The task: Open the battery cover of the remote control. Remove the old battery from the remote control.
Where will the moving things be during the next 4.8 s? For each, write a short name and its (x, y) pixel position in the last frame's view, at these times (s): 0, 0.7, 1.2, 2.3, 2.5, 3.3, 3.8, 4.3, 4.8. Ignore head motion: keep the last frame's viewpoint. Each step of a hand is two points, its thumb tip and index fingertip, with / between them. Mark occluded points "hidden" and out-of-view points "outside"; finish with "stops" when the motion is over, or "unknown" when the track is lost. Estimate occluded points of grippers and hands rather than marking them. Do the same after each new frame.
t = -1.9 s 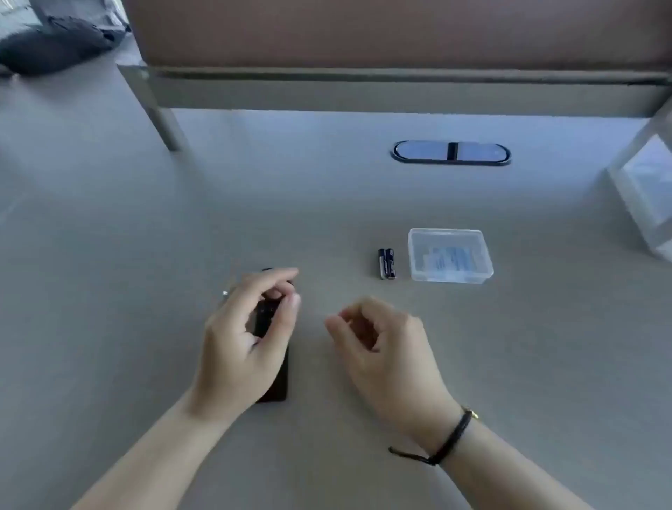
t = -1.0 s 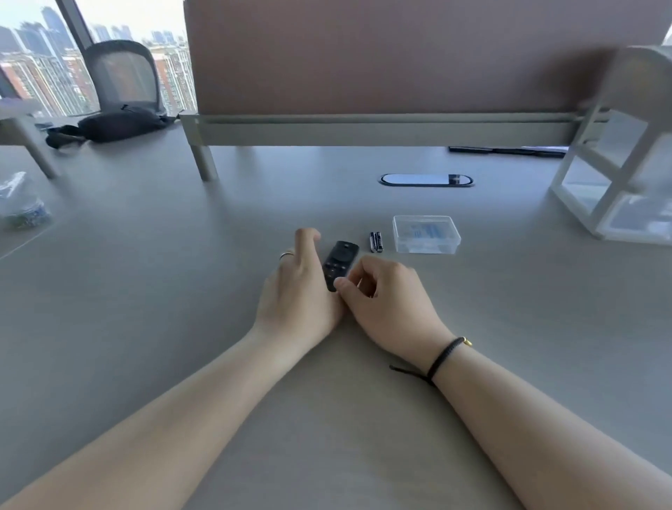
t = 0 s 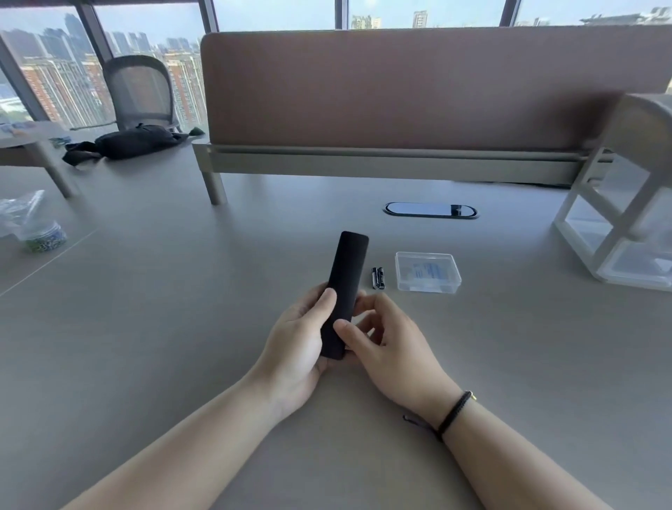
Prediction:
black remote control: (344, 293) (347, 293) (353, 285) (336, 277) (325, 275) (255, 262) (328, 277) (333, 281) (336, 283)
black battery cover: (334, 339) (348, 342) (354, 333) (348, 321) (352, 317) (350, 319) hidden hidden hidden
black and gold battery: hidden hidden hidden hidden hidden (292, 281) (346, 318) (331, 320) (334, 321)
black and gold battery: hidden hidden hidden hidden hidden (285, 286) (337, 321) (321, 312) (325, 314)
left hand: (337, 291)/(362, 293) (350, 295)/(357, 331) (355, 290)/(369, 318) (344, 291)/(356, 293) (344, 292)/(352, 283) (266, 259)/(278, 258) (344, 292)/(348, 275) (320, 269)/(348, 295) (323, 278)/(352, 301)
right hand: (339, 321)/(350, 316) (362, 304)/(358, 328) (363, 295)/(362, 310) (343, 315)/(358, 296) (336, 338)/(359, 287) (343, 332)/(355, 315) (368, 313)/(357, 297) (334, 337)/(334, 314) (336, 340)/(336, 308)

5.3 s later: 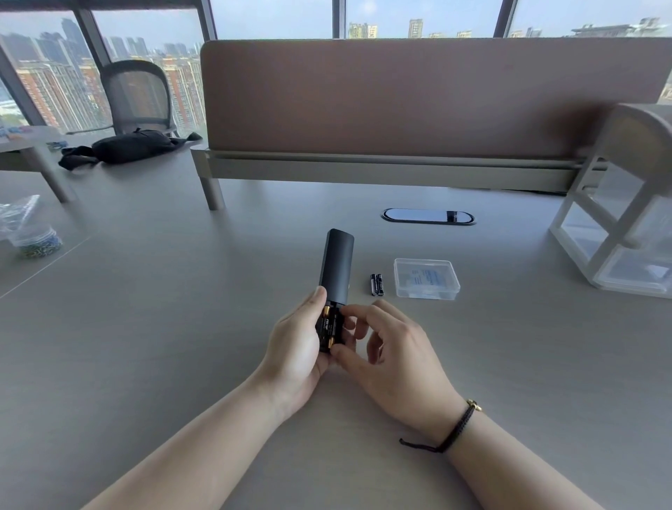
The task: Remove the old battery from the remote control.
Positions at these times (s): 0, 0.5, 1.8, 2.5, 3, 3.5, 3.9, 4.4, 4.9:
black remote control: (335, 291) (339, 290) (336, 302) (343, 302) (335, 302) (330, 301) (317, 293) (297, 281) (311, 289)
black and gold battery: (334, 329) (337, 331) (336, 335) (341, 332) (335, 330) (334, 321) (352, 316) (372, 309) (370, 321)
black and gold battery: (324, 323) (329, 321) (329, 333) (335, 335) (328, 331) (326, 329) (321, 326) (314, 323) (307, 319)
left hand: (322, 288)/(351, 301) (327, 286)/(360, 298) (330, 286)/(356, 319) (341, 293)/(362, 321) (330, 289)/(353, 319) (327, 289)/(349, 315) (338, 303)/(343, 317) (321, 291)/(327, 299) (299, 270)/(343, 298)
right hand: (335, 350)/(333, 316) (340, 342)/(346, 344) (351, 361)/(350, 371) (346, 357)/(346, 368) (344, 362)/(346, 371) (344, 354)/(336, 349) (337, 355)/(327, 332) (374, 311)/(369, 310) (375, 317)/(382, 312)

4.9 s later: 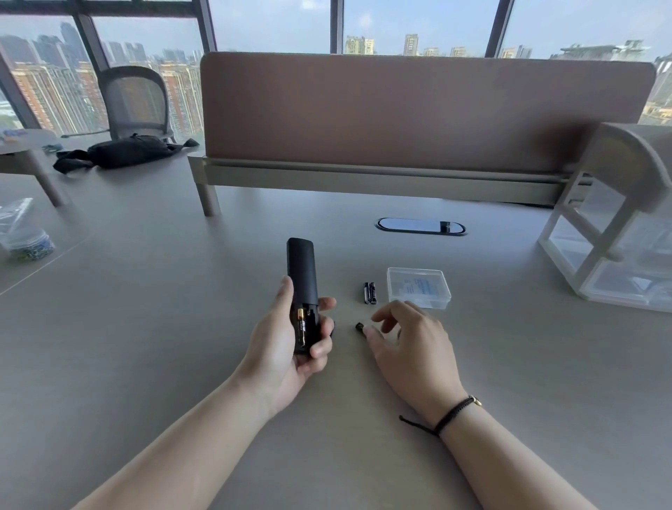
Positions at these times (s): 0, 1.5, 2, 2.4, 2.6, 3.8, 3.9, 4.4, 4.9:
black remote control: (304, 297) (335, 314) (335, 312) (337, 314) (338, 315) (315, 304) (313, 302) (312, 300) (303, 297)
black and gold battery: (362, 329) hidden hidden hidden hidden (376, 327) (376, 327) (373, 327) (337, 356)
black and gold battery: (300, 326) hidden hidden hidden hidden (396, 310) (395, 312) (380, 324) (345, 356)
left hand: (293, 277)/(336, 306) (345, 340)/(349, 343) (350, 339)/(347, 343) (354, 340)/(348, 344) (354, 345)/(349, 348) (311, 282)/(333, 321) (308, 281)/(328, 319) (306, 281)/(327, 317) (294, 277)/(323, 312)
right hand: (367, 325)/(374, 320) (347, 353)/(336, 342) (350, 351)/(334, 341) (337, 361)/(337, 349) (335, 362)/(343, 350) (397, 302)/(410, 301) (394, 315)/(403, 317) (368, 331)/(373, 321) (334, 365)/(328, 345)

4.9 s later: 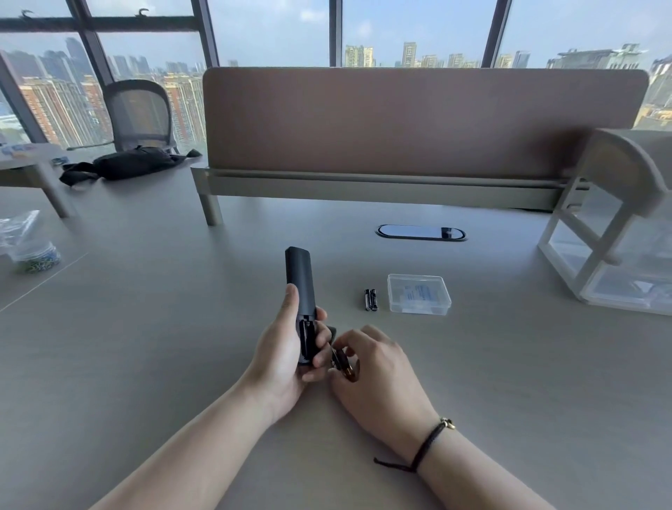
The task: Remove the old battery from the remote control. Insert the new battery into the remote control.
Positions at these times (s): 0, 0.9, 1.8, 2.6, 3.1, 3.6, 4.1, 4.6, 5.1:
black remote control: (304, 305) (288, 303) (300, 304) (314, 304) (300, 299) (316, 309) (322, 304) (336, 310) (339, 312)
black and gold battery: (339, 363) (324, 373) (324, 373) (324, 373) (324, 373) hidden hidden hidden hidden
black and gold battery: (346, 363) (333, 369) (333, 369) (333, 369) (333, 369) hidden hidden hidden hidden
blue and silver battery: (368, 300) (358, 296) (363, 343) (347, 328) (343, 335) (353, 338) (376, 312) (340, 337) (344, 343)
blue and silver battery: (374, 300) (364, 295) (381, 346) (355, 325) (367, 337) (377, 351) (377, 351) (378, 350) (389, 346)
left hand: (296, 286)/(324, 320) (271, 277)/(311, 310) (284, 278)/(324, 315) (348, 319)/(350, 321) (344, 316)/(339, 318) (356, 327)/(352, 330) (310, 288)/(359, 313) (333, 300)/(375, 316) (339, 303)/(381, 329)
right hand: (336, 372)/(330, 352) (355, 308)/(358, 316) (376, 351)/(373, 349) (355, 337)/(361, 342) (367, 330)/(357, 309) (340, 337)/(347, 331) (370, 320)/(370, 307) (336, 344)/(342, 339) (347, 331)/(352, 327)

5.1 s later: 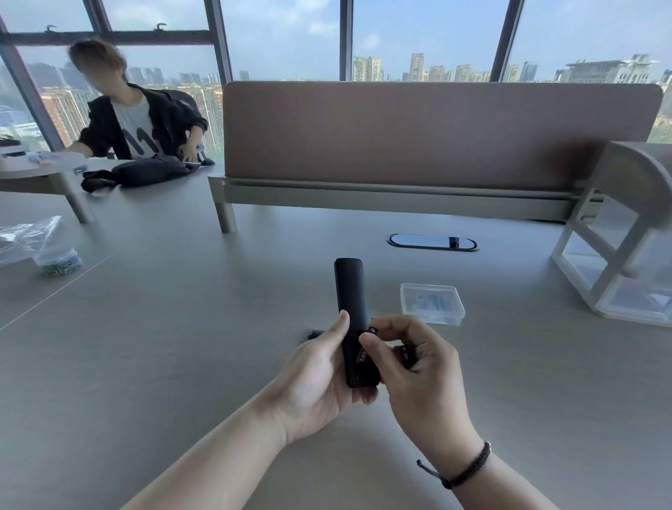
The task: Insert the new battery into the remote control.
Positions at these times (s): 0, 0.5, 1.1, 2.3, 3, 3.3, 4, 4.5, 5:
blue and silver battery: (363, 351) (355, 347) (351, 348) (344, 356) (345, 356) (345, 356) (342, 354) (340, 352) (345, 358)
blue and silver battery: (407, 355) (395, 365) (396, 362) hidden (407, 317) (395, 334) (357, 352) (352, 351) (357, 358)
left hand: (355, 312)/(397, 338) (354, 312)/(397, 333) (349, 307)/(384, 332) (359, 320)/(379, 331) (341, 304)/(376, 332) (344, 304)/(381, 332) (338, 302)/(377, 328) (342, 308)/(372, 332) (355, 315)/(383, 344)
right hand: (364, 339)/(369, 336) (349, 356)/(351, 343) (352, 367)/(351, 337) (365, 349)/(358, 343) (399, 320)/(403, 315) (388, 321)/(401, 320) (353, 363)/(364, 357) (345, 375)/(357, 366) (346, 367)/(389, 366)

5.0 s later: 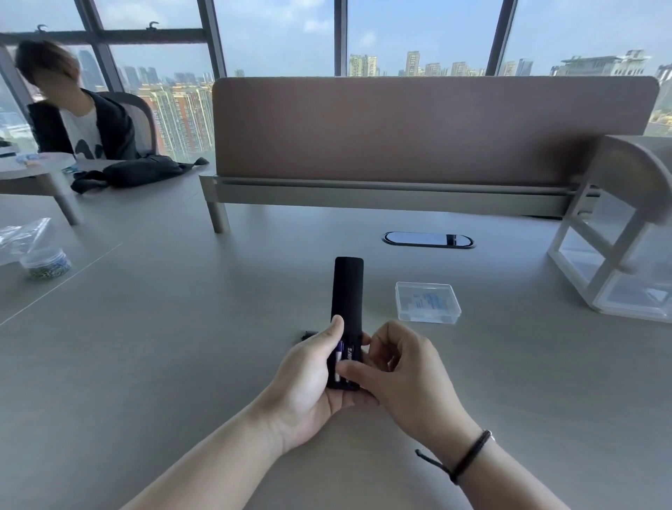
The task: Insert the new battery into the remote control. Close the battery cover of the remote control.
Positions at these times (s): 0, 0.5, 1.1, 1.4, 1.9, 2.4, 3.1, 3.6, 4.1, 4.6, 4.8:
black remote control: (348, 321) (292, 300) (279, 292) (299, 295) (316, 299) (325, 304) (326, 310) (331, 313) (338, 307) stops
black battery cover: (309, 336) (309, 336) (305, 329) (335, 308) (343, 345) (358, 351) (354, 351) (356, 351) (338, 349) stops
blue and silver battery: (338, 360) (287, 329) (277, 321) (298, 330) (327, 327) hidden hidden hidden hidden hidden hidden
blue and silver battery: (350, 360) (298, 329) (287, 321) (309, 329) (336, 322) hidden hidden hidden hidden hidden hidden
left hand: (347, 316)/(377, 345) (286, 284)/(314, 311) (259, 280)/(301, 303) (284, 286)/(325, 306) (322, 302)/(349, 305) (362, 338)/(363, 320) (362, 334)/(364, 331) (364, 335)/(363, 325) (349, 322)/(357, 331) (348, 323)/(364, 330) (347, 321)/(361, 335)
right hand: (338, 369)/(382, 367) (332, 338)/(347, 332) (313, 333)/(326, 332) (347, 307)/(363, 306) (333, 356)/(348, 343) (343, 357)/(357, 355) (339, 358)/(352, 348) (344, 360)/(356, 349) (335, 384)/(350, 350) (333, 370)/(355, 354) (332, 367)/(358, 359)

